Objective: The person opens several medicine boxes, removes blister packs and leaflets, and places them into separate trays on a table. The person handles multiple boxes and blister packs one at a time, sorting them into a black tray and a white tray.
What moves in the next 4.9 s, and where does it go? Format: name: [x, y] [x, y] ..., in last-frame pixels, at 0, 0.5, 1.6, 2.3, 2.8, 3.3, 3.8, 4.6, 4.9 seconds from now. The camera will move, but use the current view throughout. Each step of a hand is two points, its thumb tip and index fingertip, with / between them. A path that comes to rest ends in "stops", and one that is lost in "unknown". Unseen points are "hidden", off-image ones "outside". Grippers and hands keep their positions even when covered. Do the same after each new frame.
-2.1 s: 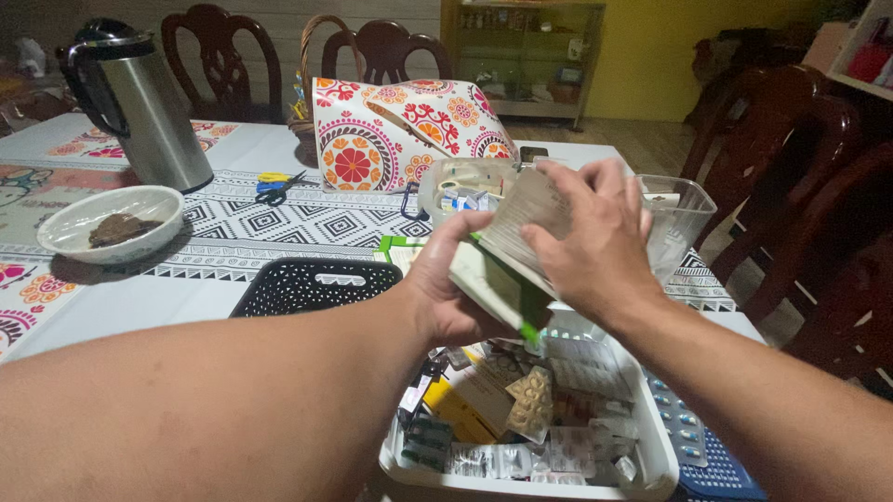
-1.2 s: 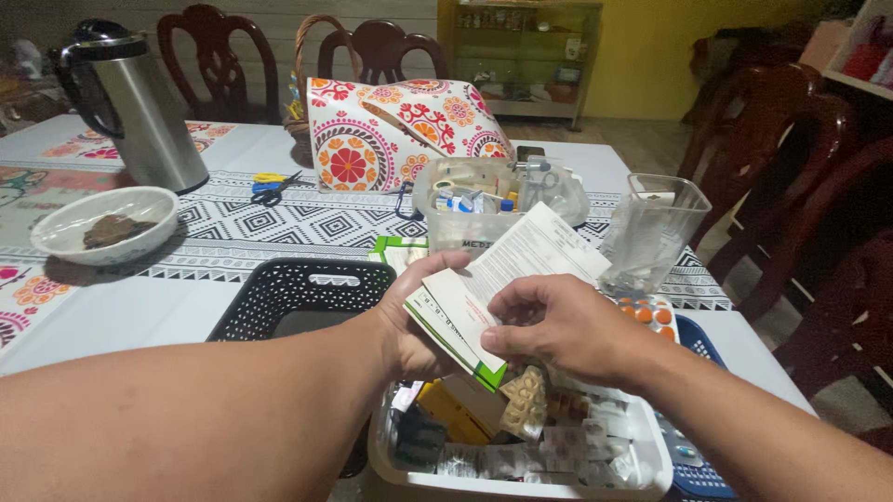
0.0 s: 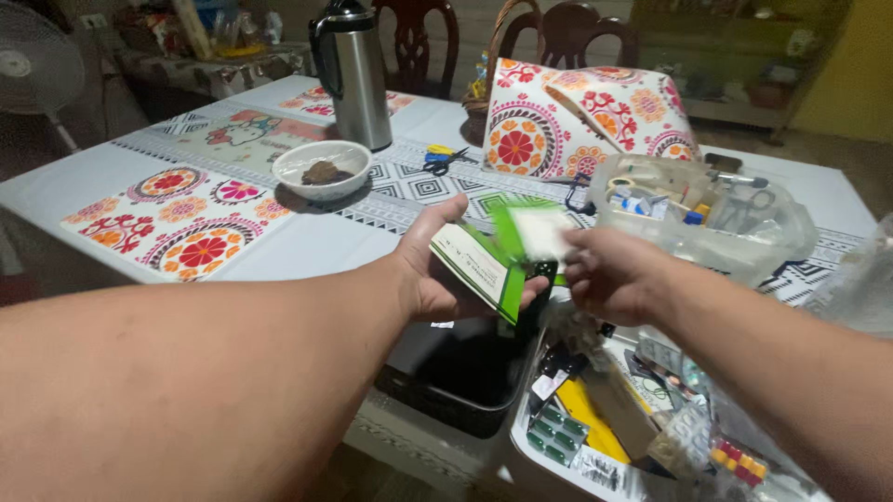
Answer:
green and white medicine packet: [534, 230] [567, 241] stops
green and white medicine packet: [474, 271] [505, 276] [712, 287] [683, 305] [674, 316] [680, 321] [680, 301] [685, 324] [677, 333]
left hand: [463, 193]/[527, 237] [482, 190]/[544, 250] [681, 190]/[765, 251] [672, 217]/[738, 277] [669, 227]/[731, 281] [681, 230]/[740, 273] [640, 239]/[719, 285] [695, 237]/[797, 273] [677, 222]/[782, 296]
right hand: [562, 230]/[571, 245] [566, 237]/[562, 244] [782, 234]/[742, 253] [711, 294]/[685, 273] [712, 297]/[685, 289] [699, 304]/[690, 250] [757, 253]/[729, 256] [761, 267]/[754, 273] [760, 279]/[757, 286]

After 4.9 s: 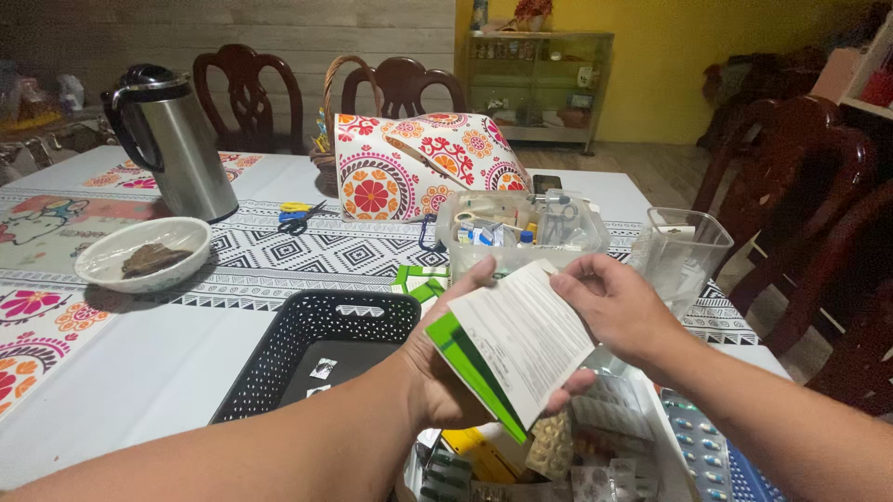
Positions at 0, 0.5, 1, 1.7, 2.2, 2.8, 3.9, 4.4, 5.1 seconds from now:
green and white medicine packet: [511, 346] [546, 283] [546, 342] [465, 314] [267, 296] [385, 273] [402, 276] stops
green and white medicine packet: hidden hidden hidden hidden hidden [303, 377] [478, 315] [509, 302] [469, 359]
small silver blister pack: hidden hidden hidden hidden [371, 293] hidden [320, 368] stops
left hand: [480, 255]/[564, 300] [486, 252]/[531, 270] [485, 281]/[528, 306] [396, 275]/[440, 287] [181, 280]/[246, 277] [264, 291]/[350, 321] [435, 255]/[511, 280] [465, 253]/[514, 296] [463, 297]/[508, 343]
right hand: [560, 282]/[561, 286] [498, 313]/[494, 283] [519, 362]/[523, 329] [445, 349]/[435, 308] [345, 265]/[346, 290] [404, 276]/[398, 285] [524, 271]/[509, 279] [485, 351]/[488, 316] [453, 407]/[461, 390]

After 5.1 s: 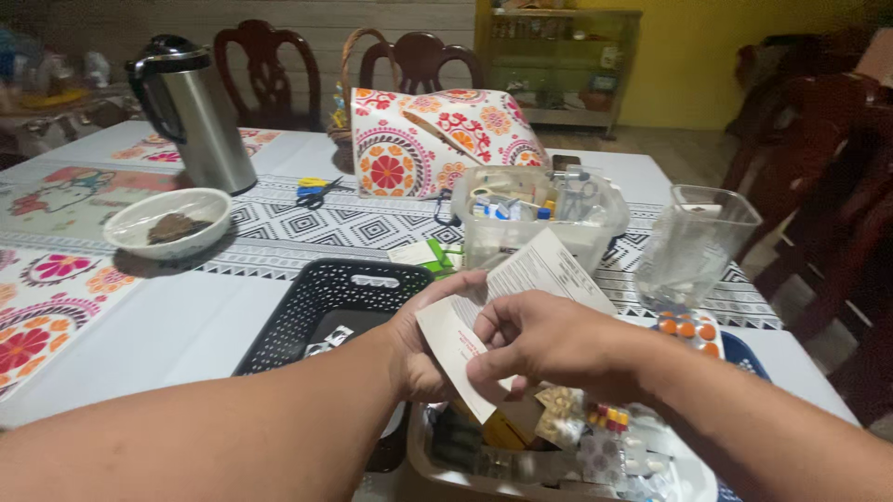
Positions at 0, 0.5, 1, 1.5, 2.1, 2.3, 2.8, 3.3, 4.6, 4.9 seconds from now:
green and white medicine packet: [488, 328] [370, 330] [270, 374] [292, 362] [321, 382] [327, 377] [313, 352] [307, 312] [340, 246] [391, 224]
green and white medicine packet: hidden hidden hidden hidden hidden hidden hidden hidden [294, 281] [266, 273]
small silver blister pack: hidden hidden hidden hidden hidden hidden hidden [363, 317] [297, 368] [297, 368]
left hand: [483, 269]/[526, 314] [376, 270]/[425, 315] [308, 296]/[350, 316] [330, 289]/[367, 324] [366, 313]/[394, 366] [359, 307]/[397, 362] [362, 291]/[394, 330] [278, 267]/[308, 312] [293, 214]/[351, 248] [231, 216]/[296, 243]
right hand: [472, 371]/[480, 357] [382, 360]/[386, 372] [283, 380]/[279, 371] [303, 366]/[298, 363] [331, 380]/[332, 411] [350, 355]/[341, 392] [334, 326]/[310, 320] [379, 278]/[370, 303] [367, 256]/[370, 269] [426, 223]/[427, 237]

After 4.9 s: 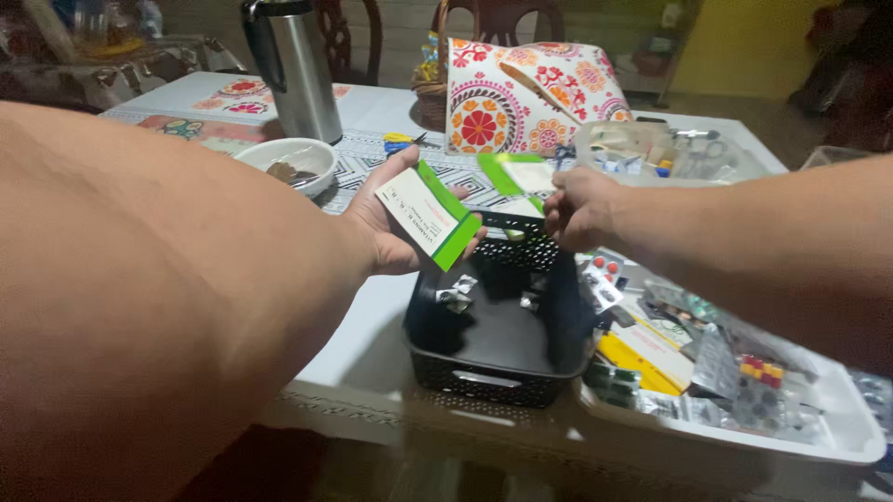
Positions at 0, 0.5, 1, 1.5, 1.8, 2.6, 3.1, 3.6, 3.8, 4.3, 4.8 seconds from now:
green and white medicine packet: [519, 176] hidden hidden hidden hidden [528, 202] [528, 202] [528, 202] hidden hidden hidden
green and white medicine packet: [428, 213] [480, 216] [567, 226] [557, 235] [541, 245] [484, 155] [508, 202] [481, 171] [532, 209] stops
yellow and white medicine box: [645, 356] [645, 356] [645, 356] [645, 356] [645, 356] [645, 356] [645, 356] [645, 356] [645, 356] [645, 356] [630, 334]
left hand: [405, 153]/[455, 186] [465, 147]/[509, 188] [525, 155]/[564, 190] [551, 178]/[580, 210] [548, 187]/[577, 216] [474, 143]/[512, 166] [499, 139]/[539, 180] [461, 174]/[467, 182] [472, 175]/[475, 187] [593, 212]/[577, 222] [619, 316]/[614, 298]
right hand: [554, 176]/[559, 189] [469, 233]/[484, 190] [614, 150]/[572, 205] [560, 228]/[545, 226] [556, 242]/[544, 218] [534, 234]/[545, 256] [511, 209]/[511, 220] [652, 234]/[647, 232] [675, 234]/[672, 242] [651, 329]/[653, 323] [623, 379]/[665, 332]

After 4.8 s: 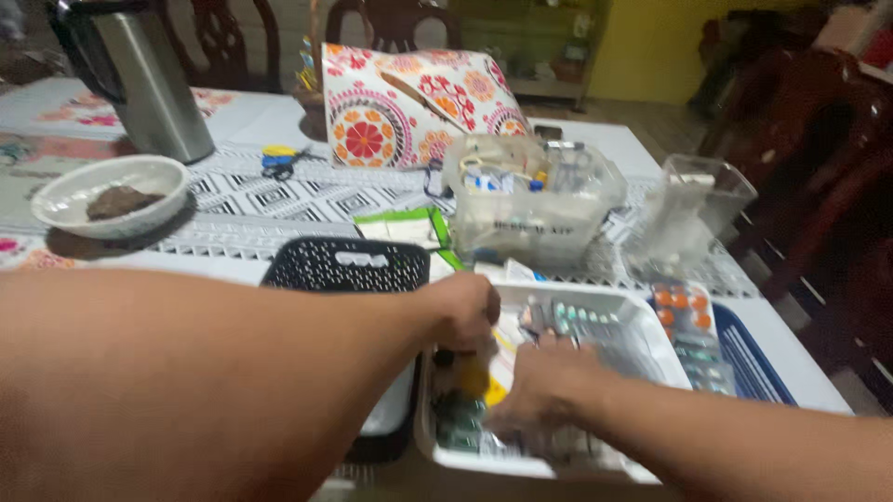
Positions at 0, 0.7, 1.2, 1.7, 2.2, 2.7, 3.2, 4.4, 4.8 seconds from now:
yellow and white medicine box: [491, 370] [520, 349] [563, 320] [539, 290] [541, 279] [382, 203] [381, 225] [404, 242] [404, 242]
yellow and white medicine box: hidden hidden [522, 398] [522, 398] [522, 398] [522, 398] [522, 398] [522, 398] [503, 389]
yellow and white sachet: hidden hidden hidden hidden [547, 393] [588, 315] [558, 283] [340, 347] [360, 377]
left hand: [486, 347]/[485, 326] [496, 292]/[485, 320] [519, 247]/[509, 296] [487, 232]/[536, 282] [480, 235]/[532, 284] [347, 140]/[397, 165] [336, 174]/[357, 190] [317, 297]/[318, 307] [456, 300]/[461, 299]
right hand: [482, 421]/[533, 360] [550, 340]/[543, 341] [591, 278]/[574, 286] [560, 248]/[562, 244] [536, 358]/[561, 306] [616, 322]/[589, 329] [592, 291]/[561, 296] [508, 347]/[503, 346] [519, 405]/[470, 346]

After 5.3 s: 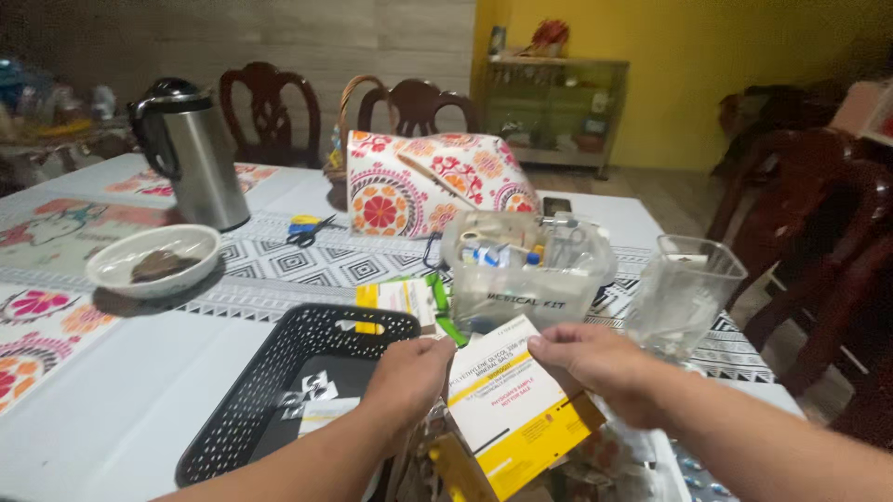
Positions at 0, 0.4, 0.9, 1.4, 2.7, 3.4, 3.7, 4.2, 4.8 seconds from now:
yellow and white medicine box: [516, 404] [513, 384] [508, 385] [492, 378] [411, 333] [311, 331] [348, 330] [376, 313] [358, 254]
yellow and white sachet: hidden hidden hidden [528, 321] [556, 255] [351, 451] stops
left hand: [449, 340]/[455, 374] [455, 351]/[463, 367] [451, 350]/[463, 352] [445, 326]/[470, 348] [342, 278]/[420, 298] [284, 252]/[352, 286] [338, 265]/[390, 293] [353, 235]/[408, 264] [334, 234]/[346, 252]
right hand: [531, 342]/[527, 357] [552, 346]/[543, 334] [545, 355]/[522, 325] [526, 352]/[496, 362] [568, 260]/[569, 263] [388, 339]/[386, 282] [429, 338]/[431, 330] [454, 321]/[451, 307] [526, 380]/[518, 381]

